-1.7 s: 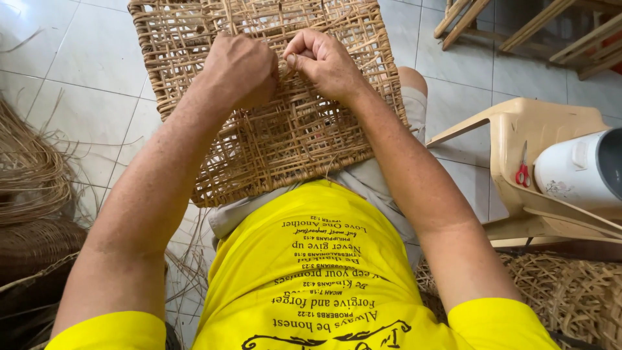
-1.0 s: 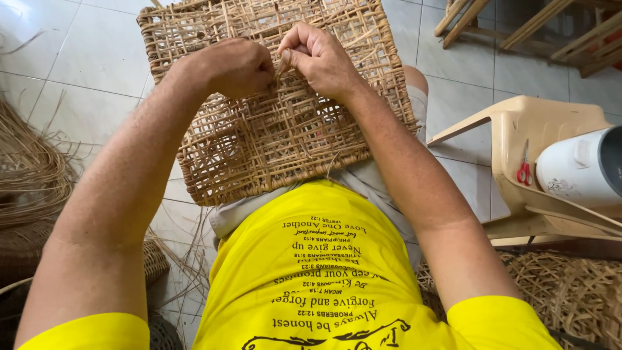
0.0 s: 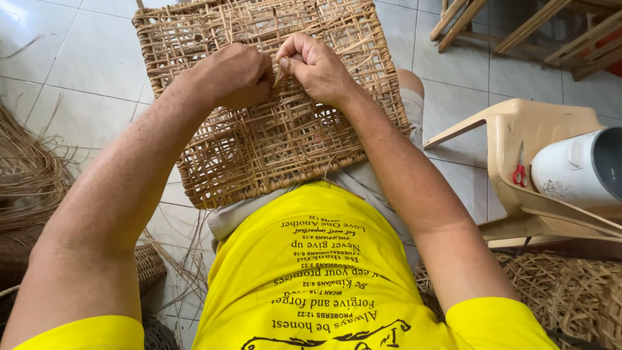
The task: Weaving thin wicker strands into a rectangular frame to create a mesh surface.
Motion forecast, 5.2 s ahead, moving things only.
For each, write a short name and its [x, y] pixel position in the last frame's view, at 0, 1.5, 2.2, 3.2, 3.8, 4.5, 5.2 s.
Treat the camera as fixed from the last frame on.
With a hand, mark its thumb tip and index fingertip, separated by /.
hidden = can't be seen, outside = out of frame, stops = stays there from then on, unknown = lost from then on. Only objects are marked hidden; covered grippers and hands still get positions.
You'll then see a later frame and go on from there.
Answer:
thin wicker strand: [278, 75] [281, 91] [282, 92] [281, 91] [280, 84] [283, 77] [280, 79]
left hand: [263, 82]/[259, 90] [267, 90]/[271, 91] [262, 89]/[271, 92] [265, 84]/[261, 92] [273, 66]/[259, 79] [268, 94]/[260, 87] [269, 81]/[253, 73]
right hand: [282, 60]/[281, 63] [289, 83]/[277, 86] [291, 86]/[283, 89] [292, 84]/[281, 86] [284, 78]/[281, 81] [292, 58]/[293, 58] [284, 69]/[286, 68]

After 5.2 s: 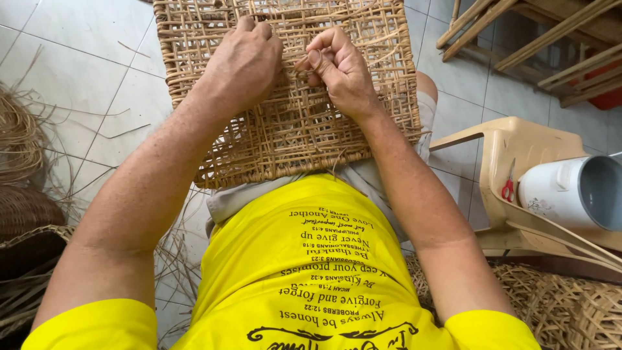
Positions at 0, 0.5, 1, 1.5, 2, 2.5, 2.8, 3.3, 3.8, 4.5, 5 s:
thin wicker strand: [302, 63] [302, 64] [298, 67] [299, 70] [299, 72] [300, 75] [299, 79] [293, 76] [278, 69] [270, 42] [276, 32]
left hand: [286, 64]/[269, 54] [284, 71]/[287, 62] [280, 69]/[283, 64] [275, 67]/[287, 69] [278, 68]/[284, 70] [277, 74]/[286, 75] [284, 74]/[287, 72] [293, 58]/[275, 68] [279, 23]/[266, 30] outside/[255, 5] unknown
right hand: [308, 54]/[310, 52] [309, 53]/[307, 54] [306, 57]/[305, 61] [305, 58]/[304, 61] [309, 62]/[303, 65] [310, 69]/[303, 69] [309, 72]/[298, 71] [300, 68]/[300, 71] [285, 78]/[289, 66] [278, 77]/[287, 79] [294, 60]/[296, 58]

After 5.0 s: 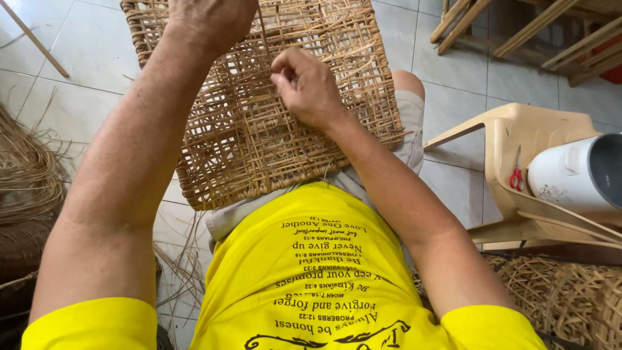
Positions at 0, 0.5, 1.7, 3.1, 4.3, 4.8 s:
thin wicker strand: [256, 51] [260, 41] [259, 31] [279, 56] [285, 76] [286, 78]
right hand: [277, 76]/[278, 73] [269, 66]/[279, 70] [265, 50]/[273, 60] [262, 23]/[269, 23] [294, 75]/[289, 65] [293, 71]/[289, 71]

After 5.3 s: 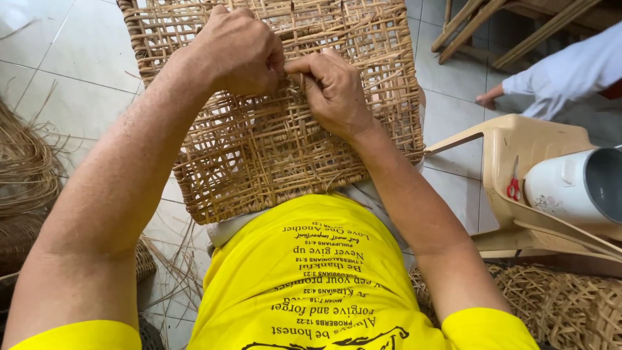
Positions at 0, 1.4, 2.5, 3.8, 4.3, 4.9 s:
thin wicker strand: [298, 80] [295, 78] [289, 71] [280, 62] [282, 53] [285, 42]
left hand: [267, 73]/[269, 73] [271, 66]/[266, 73] [276, 68]/[267, 74] [278, 25]/[261, 37] unknown
right hand: [302, 74]/[289, 70] [310, 74]/[296, 74] [300, 65]/[287, 65] [294, 82]/[284, 73] [305, 62]/[295, 44] [277, 30]/[275, 29]

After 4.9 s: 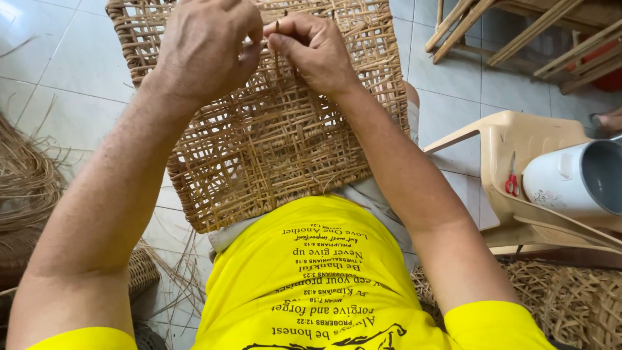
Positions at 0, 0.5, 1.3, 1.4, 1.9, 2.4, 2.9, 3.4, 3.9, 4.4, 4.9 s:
thin wicker strand: [276, 51] [279, 46] [263, 40] [261, 38] [254, 41] [265, 18] [266, 49] [268, 54] [261, 50] stops
left hand: [252, 38]/[249, 31] [268, 65]/[266, 57] [255, 55]/[263, 37] [257, 56]/[258, 30] [257, 56]/outside [255, 57]/[258, 37] [264, 53]/[252, 50] [259, 55]/[257, 55] stops
right hand: [268, 39]/[266, 38] [274, 36]/[292, 36] [274, 35]/[269, 30] [272, 32]/[260, 21] [261, 38]/[250, 34] [262, 38]/[256, 24] [276, 55]/[270, 46] [281, 53]/[275, 58] [277, 47]/[268, 51] [280, 46]/[270, 50] [282, 44]/[273, 48]

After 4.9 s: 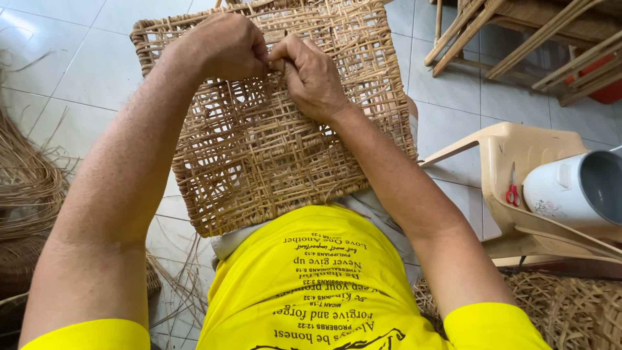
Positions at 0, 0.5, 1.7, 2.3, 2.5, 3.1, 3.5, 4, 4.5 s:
thin wicker strand: [269, 65] [269, 67] [269, 78] [270, 75] [272, 74] [269, 75] [265, 73] [266, 74] [291, 58]
left hand: [265, 69]/[261, 70] [262, 62]/[255, 64] [254, 67]/[259, 69] [266, 70]/[264, 68] [269, 70]/[266, 63] [265, 75]/[267, 70] [265, 83]/[256, 64] [264, 87]/[261, 73] [258, 85]/[254, 65]
right hand: [286, 60]/[278, 64] [290, 64]/[281, 67] [280, 71]/[270, 75] [282, 74]/[271, 78] [285, 72]/[276, 79] [282, 78]/[272, 81] [279, 92]/[268, 67] [270, 73]/[266, 66] [284, 72]/[285, 54]

